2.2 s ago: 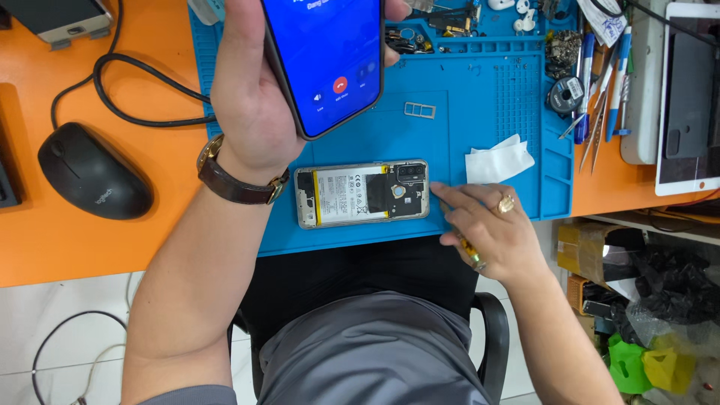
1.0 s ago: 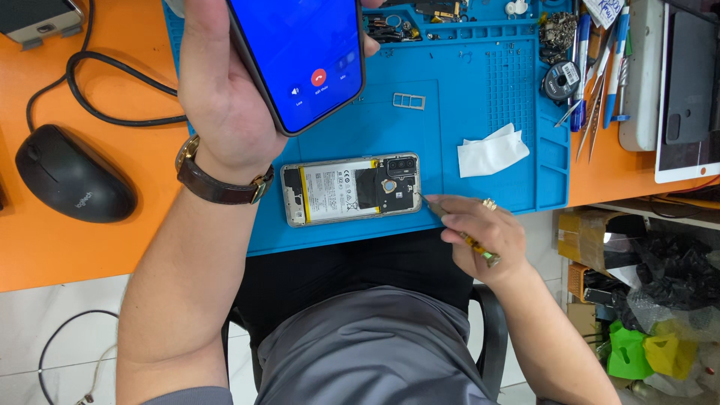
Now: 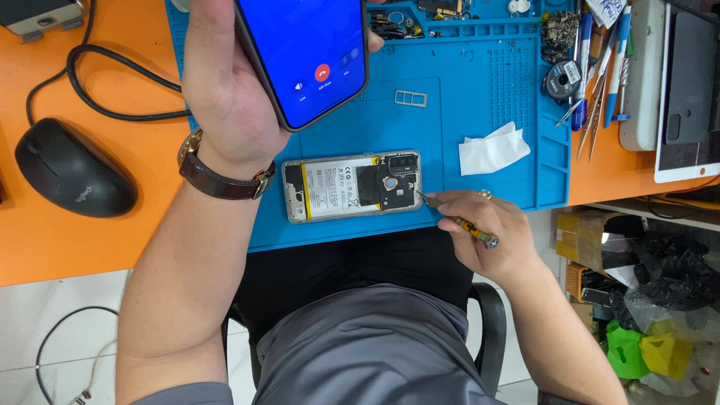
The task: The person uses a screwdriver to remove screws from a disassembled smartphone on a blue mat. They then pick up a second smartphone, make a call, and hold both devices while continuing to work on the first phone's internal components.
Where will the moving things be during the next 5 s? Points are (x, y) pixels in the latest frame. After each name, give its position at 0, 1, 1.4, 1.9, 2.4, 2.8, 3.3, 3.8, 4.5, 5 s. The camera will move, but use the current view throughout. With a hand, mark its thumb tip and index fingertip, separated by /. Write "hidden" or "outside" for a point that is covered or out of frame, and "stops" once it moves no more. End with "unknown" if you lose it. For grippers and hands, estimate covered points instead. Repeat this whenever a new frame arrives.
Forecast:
smartphone in a dark case: (304, 47) (309, 47) (321, 46) (306, 45) (305, 43) (241, 3) (226, 15) (265, 28) (261, 26) outside
smartphone with its back cover removed: (351, 187) (351, 187) (351, 187) (351, 187) (351, 187) (334, 189) (398, 230) (442, 253) (430, 246) (514, 195)
small yellow-handled screwdriver: (464, 224) (444, 193) (449, 192) (498, 169) (545, 154) (528, 161) stops
left hand: (214, 19)/outside (241, 40)/outside (281, 58)/outside (245, 48)/outside outside outside outside outside outside outside
right hand: (441, 231)/(446, 218) (425, 212)/(484, 223) (424, 213)/(494, 225) (470, 185)/(470, 178) (470, 173)/(475, 163) (334, 231)/(310, 146) (425, 246)/(404, 239) (462, 284)/(471, 279) (438, 263)/(410, 245) (572, 213)/(477, 182)

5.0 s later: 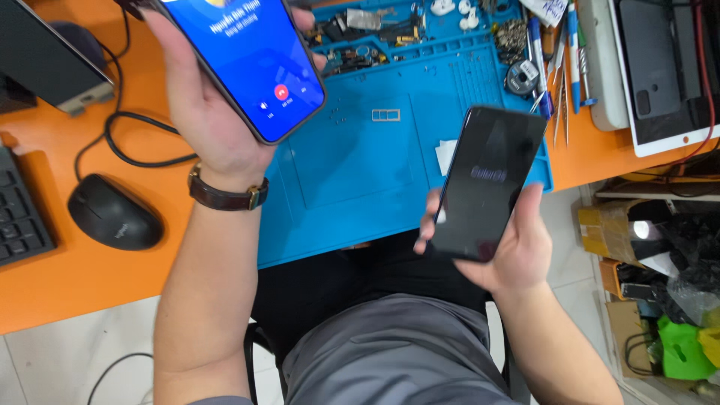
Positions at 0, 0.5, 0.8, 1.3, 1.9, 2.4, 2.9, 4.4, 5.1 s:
smartphone in a dark case: (245, 51) (242, 29) (256, 33) (277, 38) (268, 38) (277, 53) (288, 50) (271, 51) (273, 49)
smartphone with its back cover removed: (486, 183) outside outside outside outside (372, 47) (381, 40) (418, 3) outside
left hand: (162, 42)/outside (173, 35)/outside (198, 29)/outside (227, 35)/outside (208, 38)/outside (226, 70)/(297, 5) (239, 65)/(300, 4) (228, 59)/outside (229, 54)/outside
right hand: (536, 190)/(449, 176) outside outside outside outside (323, 117)/outside (334, 111)/outside outside outside

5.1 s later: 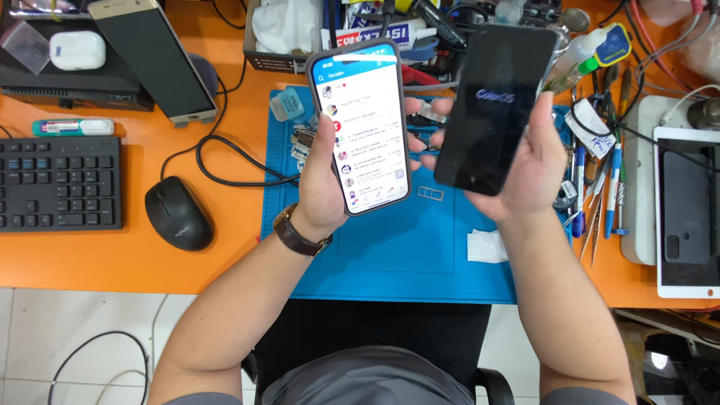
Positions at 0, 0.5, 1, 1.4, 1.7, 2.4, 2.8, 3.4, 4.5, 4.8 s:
smartphone with its back cover removed: (493, 109) (495, 117) (502, 117) (504, 113) (499, 115) (501, 115) (502, 114) (522, 108) (525, 113) (506, 116)
right hand: (547, 101)/(458, 91) (539, 109)/(458, 98) (544, 111)/(472, 83) (549, 109)/(475, 87) (541, 109)/(461, 100) (545, 109)/(471, 90) (546, 108)/(468, 91) (569, 106)/(496, 82) (517, 146)/(516, 77) (503, 162)/(518, 63)

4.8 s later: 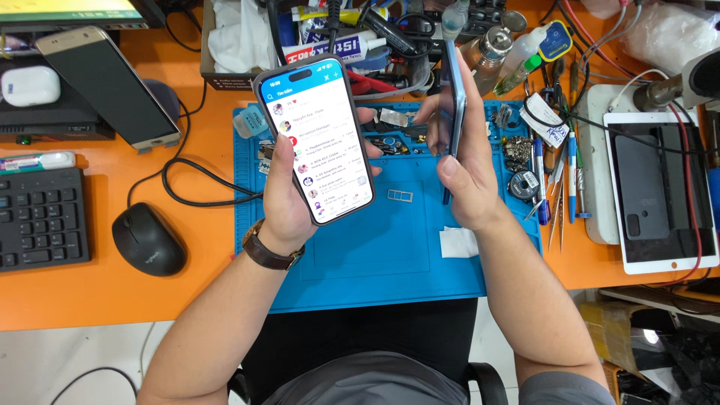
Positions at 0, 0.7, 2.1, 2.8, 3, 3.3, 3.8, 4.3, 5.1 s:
smartphone in a dark case: (315, 139) (323, 139) (344, 170) (175, 204) (29, 170) (4, 148) (186, 113) (231, 106) (249, 115)
smartphone with its back cover removed: (451, 117) (450, 118) (479, 125) (461, 120) (448, 116) (438, 120) (447, 117) (446, 119) (479, 125)
left hand: (286, 148)/(333, 101) (294, 148)/(339, 100) (311, 166)/(336, 147) (116, 203)/(157, 173) outside outside (125, 108)/(156, 102) (188, 82)/(212, 96) (205, 75)/(211, 50)
right hand: (451, 161)/(459, 66) (451, 159)/(456, 71) (494, 131)/(479, 74) (480, 136)/(432, 97) (475, 133)/(431, 99) (461, 133)/(417, 110) (464, 134)/(423, 102) (461, 139)/(429, 94) (504, 146)/(442, 104)

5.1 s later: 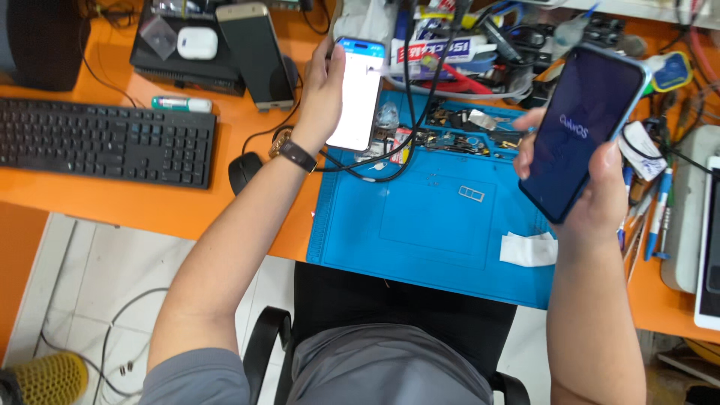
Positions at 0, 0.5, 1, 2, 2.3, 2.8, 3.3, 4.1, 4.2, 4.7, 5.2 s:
smartphone in a dark case: (356, 94) (344, 126) stops
smartphone with its back cover removed: (582, 133) (476, 254) (454, 249) (403, 222) (407, 236) (393, 223) stops
small yellow-handled screwdriver: hidden (573, 265) (573, 265) (593, 261) (504, 251) (485, 198) (458, 187) (441, 224) stops
left hand: (338, 55)/(340, 35) (415, 260)/(409, 199) (442, 317)/(441, 205) (357, 234)/(401, 202) (390, 251)/(399, 231) (388, 232)/(400, 203) (389, 228)/(391, 200) (394, 238)/(395, 215) (393, 239)/(393, 229) (388, 237)/(388, 236) (387, 238)/(389, 238)
right hand: (603, 153)/(546, 110) (513, 248)/(464, 226) (495, 265)/(470, 227) (588, 268)/(595, 263) (485, 257)/(475, 251) (477, 195)/(471, 199) (461, 190)/(455, 187) (456, 226)/(438, 229) (453, 226)/(434, 228) (456, 233)/(437, 233) (456, 235)/(438, 235)

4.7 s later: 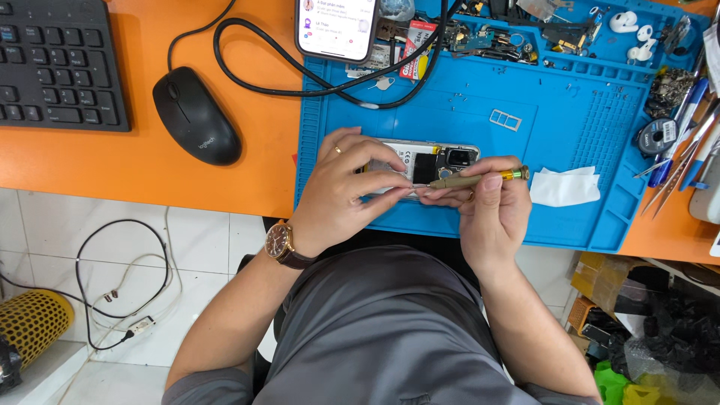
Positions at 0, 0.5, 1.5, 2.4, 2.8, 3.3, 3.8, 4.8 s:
small yellow-handled screwdriver: (477, 180) (478, 181) (552, 178) (532, 170) (523, 171) (557, 143) (507, 150) (505, 156)
left hand: (407, 189)/(409, 191) (405, 190)/(410, 193) (428, 208)/(434, 170) (425, 212)/(434, 170) (424, 211)/(435, 168) (430, 219)/(435, 177) (431, 232)/(437, 184) (425, 219)/(436, 181)
right hand: (501, 184)/(468, 179) (502, 189)/(470, 182) (561, 187)/(531, 172) (522, 178)/(513, 164) (511, 179)/(508, 163) (515, 164)/(500, 152) (494, 169)/(511, 149) (489, 163)/(533, 180)

